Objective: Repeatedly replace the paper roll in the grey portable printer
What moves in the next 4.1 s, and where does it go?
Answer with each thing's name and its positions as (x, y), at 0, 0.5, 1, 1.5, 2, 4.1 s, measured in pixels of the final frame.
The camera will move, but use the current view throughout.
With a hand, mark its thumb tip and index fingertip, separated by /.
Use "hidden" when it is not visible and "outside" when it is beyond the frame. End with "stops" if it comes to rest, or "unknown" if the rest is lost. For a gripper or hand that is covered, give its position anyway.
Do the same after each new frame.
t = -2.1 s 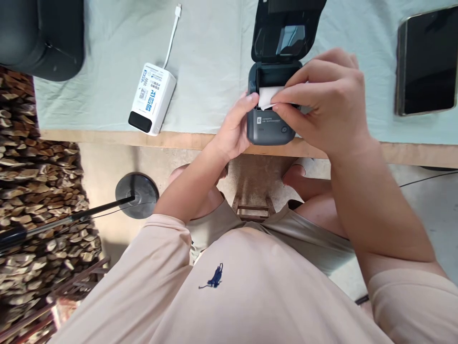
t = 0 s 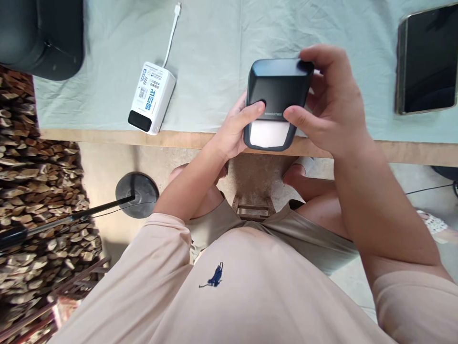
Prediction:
white paper roll: (270, 133) (269, 134) (271, 133) (272, 132) (270, 132) (412, 32)
left hand: (269, 89)/(272, 87) (268, 96)/(272, 94) (241, 93)/(263, 81) (249, 100)/(262, 95) (254, 93)/(256, 98) (253, 92)/(268, 81)
right hand: (278, 113)/(288, 62) (274, 120)/(286, 62) (274, 122)/(287, 62) (278, 122)/(288, 56) (278, 127)/(279, 65) (369, 33)/(397, 25)

